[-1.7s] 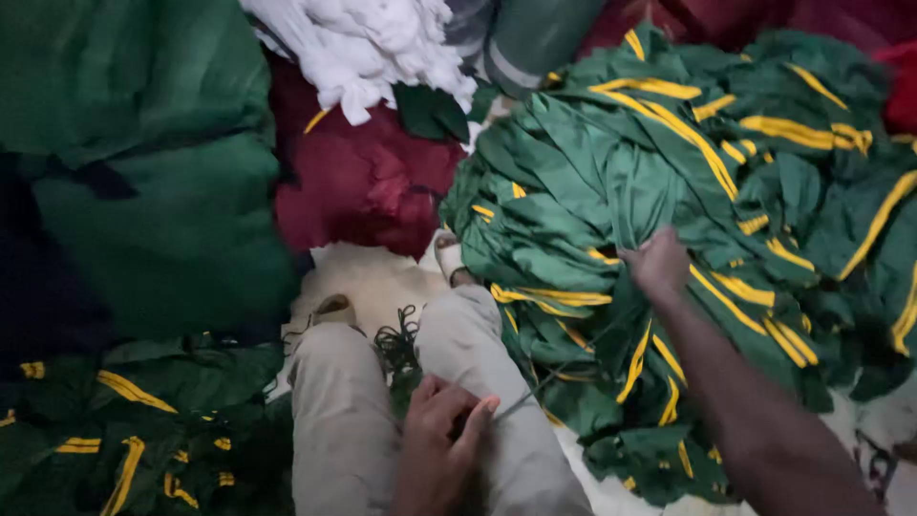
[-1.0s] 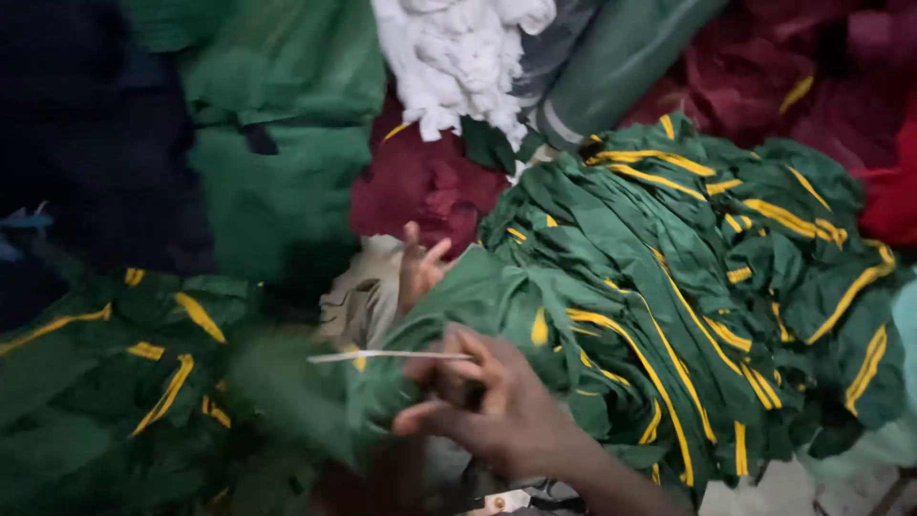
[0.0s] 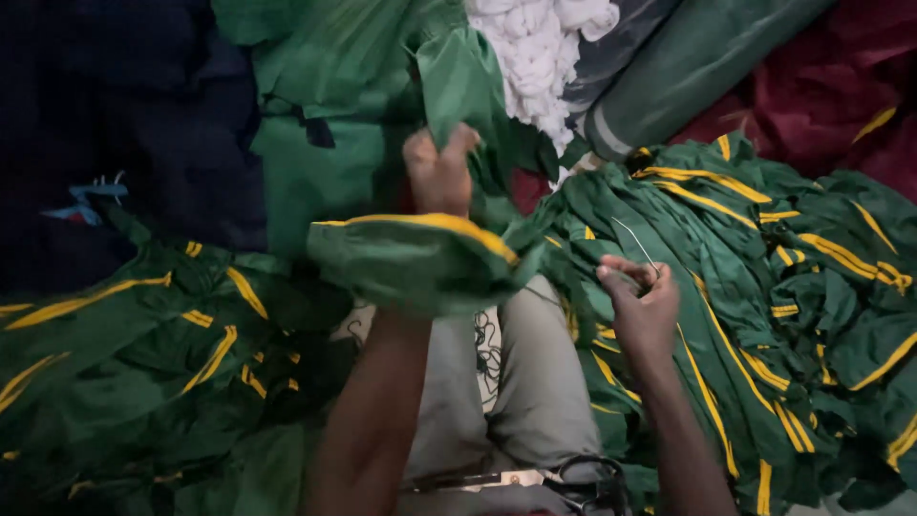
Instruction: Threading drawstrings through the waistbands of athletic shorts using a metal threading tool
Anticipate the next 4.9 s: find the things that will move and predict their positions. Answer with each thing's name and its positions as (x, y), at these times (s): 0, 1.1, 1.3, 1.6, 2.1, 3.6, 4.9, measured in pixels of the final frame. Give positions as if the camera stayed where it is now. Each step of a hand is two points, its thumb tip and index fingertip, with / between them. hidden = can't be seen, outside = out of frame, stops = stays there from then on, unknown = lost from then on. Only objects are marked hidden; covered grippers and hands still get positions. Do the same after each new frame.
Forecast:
green shorts with yellow stripes: (437, 229) (535, 288) (518, 220) (478, 148) (503, 315) (549, 311) (522, 307)
thin metal threading tool: (636, 242) (588, 135) (580, 162) (570, 194) (558, 234) (594, 222) (573, 222)
left hand: (477, 128)/(466, 137) (523, 224)/(524, 225) (502, 147)/(491, 155) (429, 20)/outside (545, 323)/(534, 290) (522, 266)/(541, 259) (465, 257)/(483, 245)
right hand: (600, 267)/(630, 276) (596, 150)/(594, 182) (555, 31)/(556, 51) (610, 47)/(615, 45) (563, 264)/(576, 262) (606, 280)/(616, 271) (570, 283)/(596, 262)

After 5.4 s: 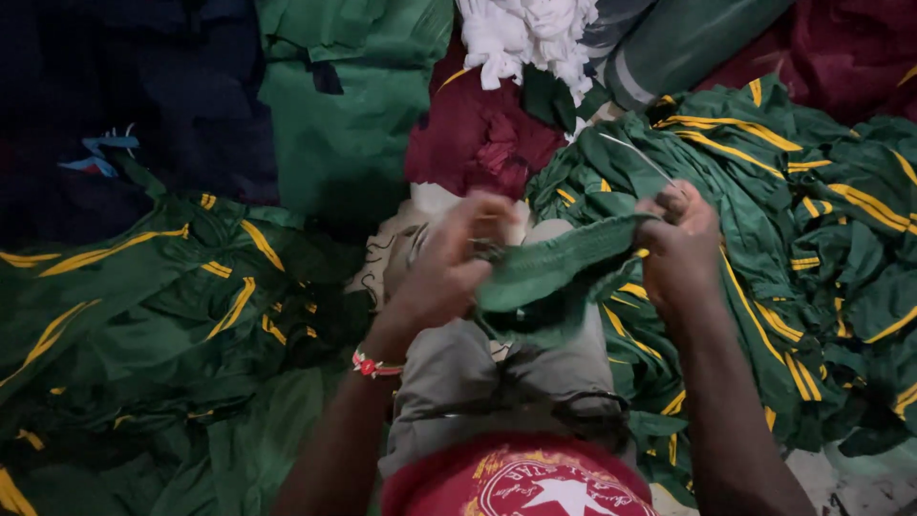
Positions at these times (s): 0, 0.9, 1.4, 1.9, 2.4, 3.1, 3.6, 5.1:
green shorts with yellow stripes: (556, 275) (534, 305) (530, 320) (531, 312) (545, 288) (562, 294) (545, 294) (543, 315)
thin metal threading tool: (639, 155) (565, 249) (568, 266) (579, 259) hidden hidden hidden hidden
left hand: (477, 268)/(519, 211) (560, 295)/(587, 233) (556, 289)/(594, 245) (547, 268)/(542, 244) (533, 270)/(525, 241) (529, 261)/(557, 240) (557, 240)/(548, 230) (535, 255)/(545, 254)
right hand: (631, 235)/(671, 212) (600, 234)/(628, 270) (547, 280)/(574, 197) (547, 246)/(551, 226) (594, 232)/(588, 247) (591, 249)/(607, 258) (559, 201)/(560, 240) (560, 245)/(561, 225)

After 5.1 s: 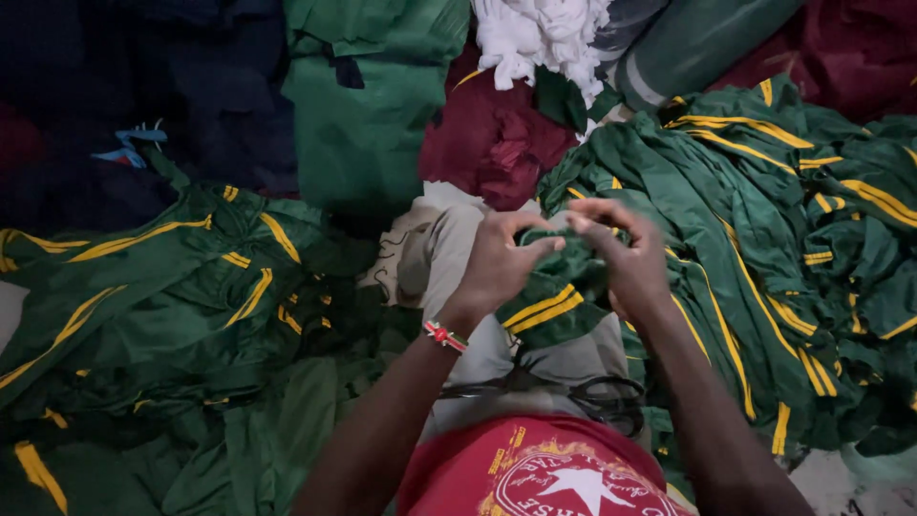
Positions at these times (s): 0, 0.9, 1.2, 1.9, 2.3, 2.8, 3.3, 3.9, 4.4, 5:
green shorts with yellow stripes: (556, 290) (553, 292) (557, 278) (557, 270) (560, 250) (556, 279) (556, 280) (574, 256) (574, 243) (561, 229)
left hand: (548, 232)/(558, 231) (585, 225)/(553, 199) (567, 223)/(556, 225) (547, 221)/(542, 217) (508, 229)/(514, 216) (540, 244)/(556, 219) (560, 242)/(559, 251) (553, 241)/(563, 236) (534, 208)/(526, 258) (566, 168)/(561, 171)
right hand: (572, 221)/(573, 203) (583, 192)/(573, 204) (610, 232)/(607, 236) (581, 193)/(589, 191) (611, 201)/(622, 207) (543, 238)/(550, 213) (575, 222)/(584, 226) (650, 194)/(639, 200) (640, 187)/(643, 182) (606, 154)/(617, 155)

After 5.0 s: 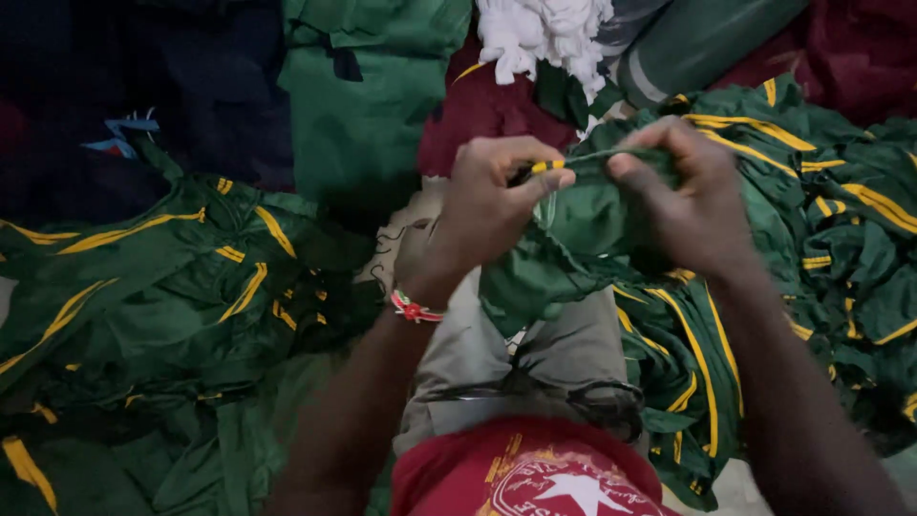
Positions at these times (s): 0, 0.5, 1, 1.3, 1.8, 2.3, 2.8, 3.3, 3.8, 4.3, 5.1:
green shorts with yellow stripes: (566, 236) (559, 242) (576, 238) (568, 248) (581, 266) (560, 299) (561, 279) (562, 234) (566, 251) (567, 225) (597, 235)
thin metal threading tool: hidden hidden hidden hidden hidden hidden (535, 231) hidden hidden hidden (711, 177)
dark green drawstring cord: hidden (517, 317) (517, 317) (517, 317) (517, 317) (517, 317) (517, 317) (517, 317) (517, 317) (517, 317) (641, 210)
left hand: (574, 174)/(568, 177) (513, 218)/(527, 195) (530, 225)/(524, 181) (561, 227)/(556, 219) (576, 226)/(578, 231) (559, 234)/(561, 239) (527, 226)/(517, 206) (568, 182)/(559, 172) (583, 187)/(592, 196) (569, 227)/(564, 185) (588, 247)/(565, 251)
right hand: (615, 160)/(626, 161) (631, 177)/(630, 194) (581, 185)/(603, 172) (617, 194)/(621, 207) (611, 209)/(620, 213) (564, 238)/(564, 234) (573, 231)/(564, 245) (564, 218)/(546, 214) (612, 203)/(583, 178) (615, 165)/(577, 175) (743, 148)/(728, 164)

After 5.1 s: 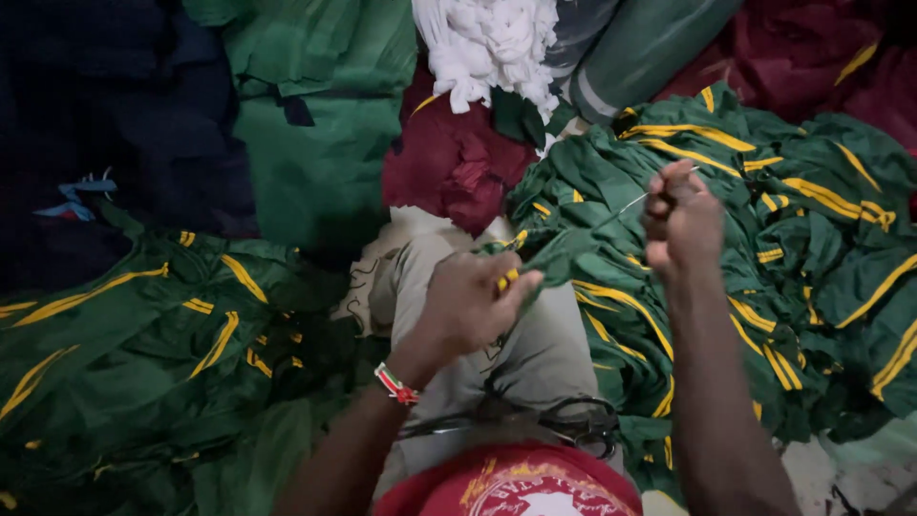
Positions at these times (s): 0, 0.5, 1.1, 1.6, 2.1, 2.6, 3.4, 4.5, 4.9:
green shorts with yellow stripes: (545, 261) (487, 293) (456, 262) (524, 284) (518, 288) (477, 246) (505, 278) (515, 334) (515, 334)
black-handled scissors: (527, 421) (527, 421) (527, 421) (527, 421) (527, 421) (527, 421) (527, 421) (522, 429) (546, 407)
dark green drawstring cord: (595, 226) (574, 234) hidden hidden hidden (482, 341) (482, 341) (472, 308) (468, 294)
left hand: (537, 273)/(516, 279) (492, 258)/(484, 273) (460, 244)/(462, 241) (494, 253)/(499, 229) (520, 260)/(521, 204) (362, 190)/(375, 191) (406, 213)/(418, 219) (524, 259)/(528, 267) (463, 274)/(470, 286)
right hand: (677, 163)/(665, 179) (666, 186)/(662, 203) (636, 209)/(609, 219) (557, 255)/(583, 247) (556, 238)/(575, 231) (579, 276)/(581, 267) (597, 315)/(606, 298) (566, 443)/(576, 406) (585, 456)/(585, 402)

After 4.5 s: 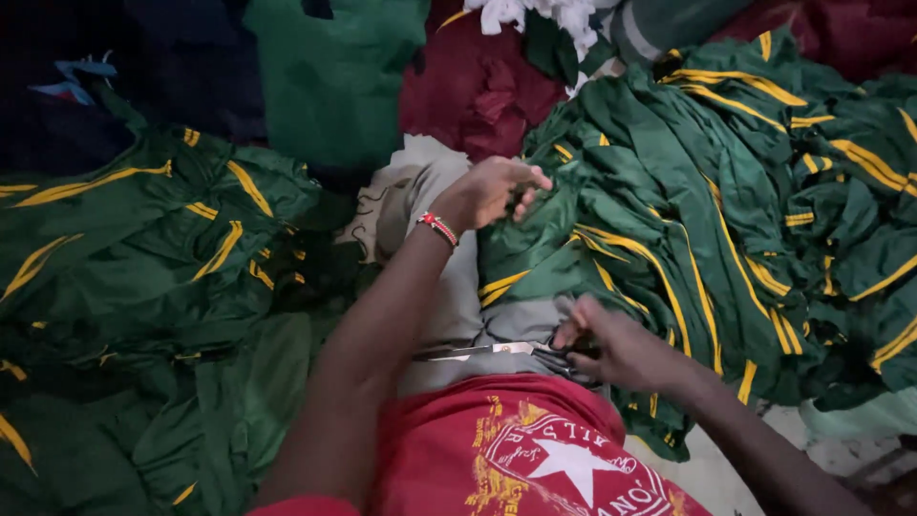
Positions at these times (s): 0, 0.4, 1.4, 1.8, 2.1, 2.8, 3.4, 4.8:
green shorts with yellow stripes: (537, 251) (537, 251) (537, 251) (537, 251) (542, 246) (332, 98) outside (196, 220)
black-handled scissors: (519, 348) (545, 330) (529, 312) (518, 376) stops
dark green drawstring cord: (482, 223) (480, 208) (446, 242) (509, 238) (565, 234) (515, 265) (490, 258) (526, 244)
left hand: (543, 176)/(546, 186) (477, 184)/(482, 199) (407, 205)/(413, 212) (524, 227)/(525, 234) (594, 202)/(585, 188) (368, 42)/outside (294, 113)/(308, 95) (519, 206)/(522, 202)
right hand: (562, 362)/(578, 327) (581, 375)/(588, 324) (549, 357)/(557, 316) (549, 312)/(587, 304) (550, 230)/(568, 241) (513, 250)/(540, 259) (515, 233)/(541, 243) (543, 205)/(544, 189)

